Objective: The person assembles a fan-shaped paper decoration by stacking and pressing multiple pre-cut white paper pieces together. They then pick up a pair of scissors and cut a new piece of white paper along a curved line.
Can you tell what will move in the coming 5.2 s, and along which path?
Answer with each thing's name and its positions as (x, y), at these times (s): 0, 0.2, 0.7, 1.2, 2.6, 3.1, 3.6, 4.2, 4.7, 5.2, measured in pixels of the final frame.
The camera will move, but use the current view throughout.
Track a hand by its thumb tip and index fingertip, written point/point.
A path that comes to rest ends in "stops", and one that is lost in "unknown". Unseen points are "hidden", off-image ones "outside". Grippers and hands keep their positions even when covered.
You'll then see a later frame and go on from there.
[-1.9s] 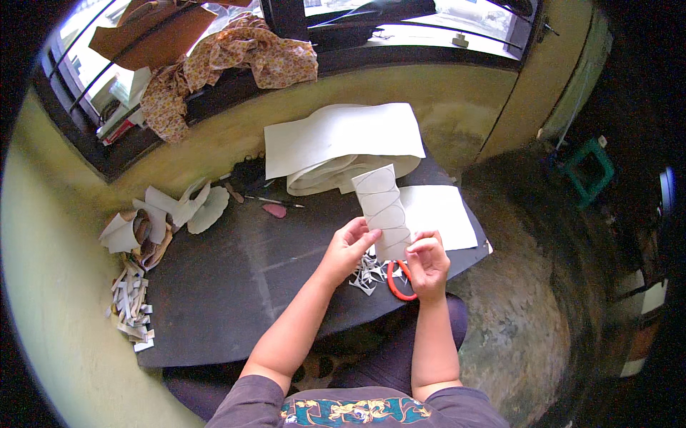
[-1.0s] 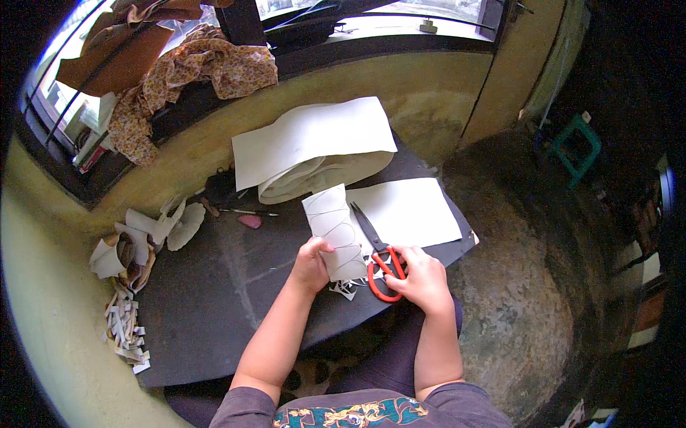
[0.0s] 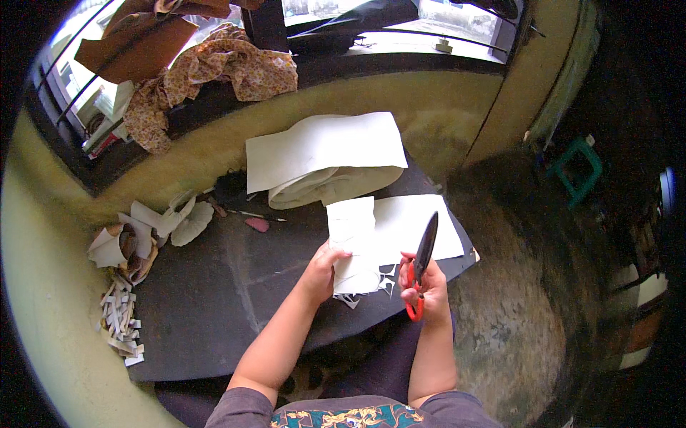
white paper strip with drawn curves: (354, 245) (351, 242) (322, 231) (280, 235) (215, 309) (190, 317) (216, 316) (223, 309) stops
red-handled scissors: (419, 266) (412, 262) (369, 262) (325, 270) (229, 365) (189, 399) (227, 390) (237, 390) (235, 383) (235, 375)
left hand: (348, 253)/(359, 235) (344, 252)/(353, 231) (323, 240)/(323, 214) (286, 242)/(290, 215) (226, 315)/(201, 285) (205, 320)/(174, 285) (232, 321)/(202, 285) (239, 314)/(213, 276) (235, 313)/(209, 278) (244, 314)/(209, 276)
right hand: (396, 296)/(403, 252) (408, 294)/(396, 254) (384, 284)/(370, 254) (355, 297)/(344, 254) (283, 354)/(271, 312) (263, 357)/(252, 322) (285, 360)/(273, 316) (298, 361)/(279, 313) (290, 359)/(276, 320) (285, 357)/(278, 321)

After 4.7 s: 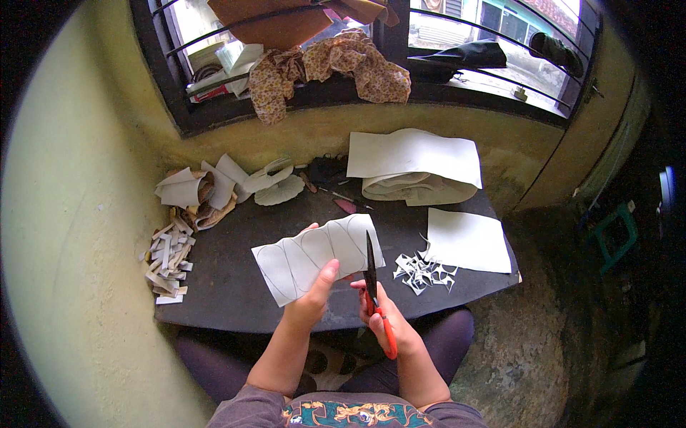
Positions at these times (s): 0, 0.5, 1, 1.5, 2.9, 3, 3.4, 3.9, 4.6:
left hand: (334, 263)/(314, 228) (341, 265)/(315, 227) (350, 269)/(324, 227) (350, 264)/(324, 224) (340, 260)/(332, 238) (340, 260)/(333, 238) (340, 261)/(338, 244) (343, 267)/(341, 253) (343, 264)/(342, 249)
right hand: (371, 315)/(355, 285) (364, 314)/(355, 287) (368, 315)/(357, 288) (373, 316)/(357, 289) (367, 313)/(358, 298) stops

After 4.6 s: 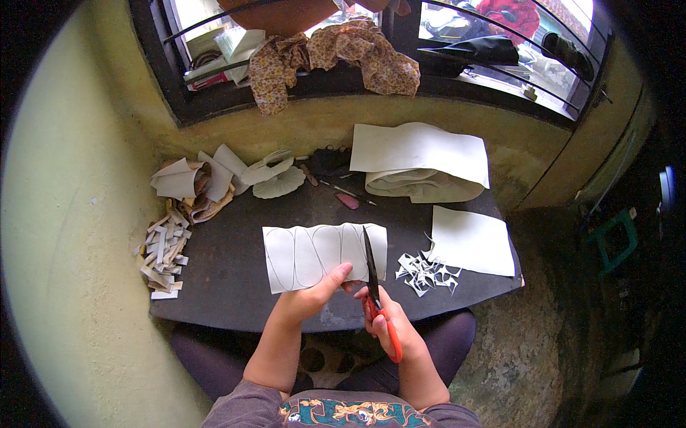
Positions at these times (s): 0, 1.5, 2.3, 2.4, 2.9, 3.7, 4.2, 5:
white paper strip with drawn curves: (325, 256) (325, 260) (324, 257) (324, 257) (325, 256) (332, 260) (332, 263) (279, 275)
red-handled scissors: (374, 294) (373, 297) (372, 293) (372, 292) (372, 291) (375, 290) (375, 291) (326, 294)
left hand: (346, 266)/(345, 250) (350, 273)/(348, 266) (348, 269)/(347, 265) (348, 268)/(347, 266) (349, 269)/(348, 264) (353, 278)/(352, 265) (354, 282)/(352, 265) (301, 292)/(297, 271)
right hand: (372, 315)/(360, 300) (369, 312)/(360, 300) (368, 307)/(361, 301) (366, 306)/(361, 300) (366, 305)/(362, 301) (375, 303)/(360, 293) (376, 305)/(359, 295) (321, 305)/(313, 301)

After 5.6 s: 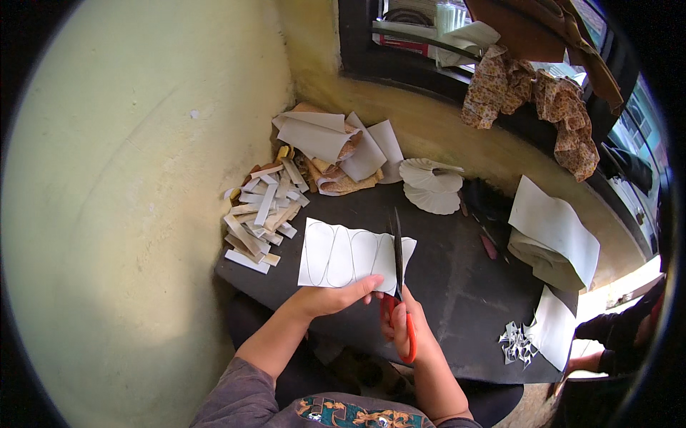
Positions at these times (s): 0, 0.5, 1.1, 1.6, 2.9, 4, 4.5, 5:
white paper strip with drawn curves: (354, 257) (333, 255) (330, 245) (316, 230) (321, 228) (322, 236) (322, 236) (332, 224)
red-handled scissors: (400, 289) (383, 283) (375, 272) (379, 267) (361, 283) (364, 284) (363, 283) (372, 277)
left hand: (380, 282)/(381, 268) (359, 280)/(361, 261) (352, 266)/(356, 256) (324, 238)/(332, 235) (328, 246)/(332, 234) (337, 254)/(337, 237) (335, 252)/(339, 238) (308, 247)/(325, 224)
right hand: (396, 302)/(381, 295) (377, 293)/(367, 288) (376, 279)/(367, 289) (380, 275)/(366, 280) (354, 306)/(353, 279) (356, 307)/(353, 283) (355, 305)/(354, 286) (362, 297)/(363, 283)

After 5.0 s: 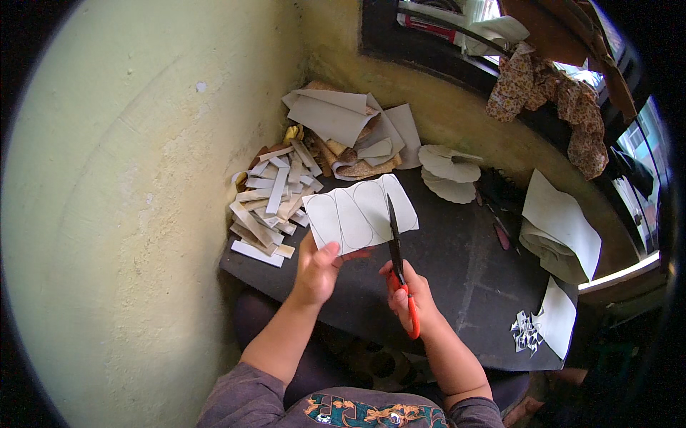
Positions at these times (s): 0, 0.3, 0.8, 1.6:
white paper strip with drawn curves: (360, 214) (354, 218) (357, 228) (357, 227)
left hand: (336, 240)/(350, 213) (345, 230)/(351, 221) (354, 242)/(360, 239) (354, 243)/(360, 240)

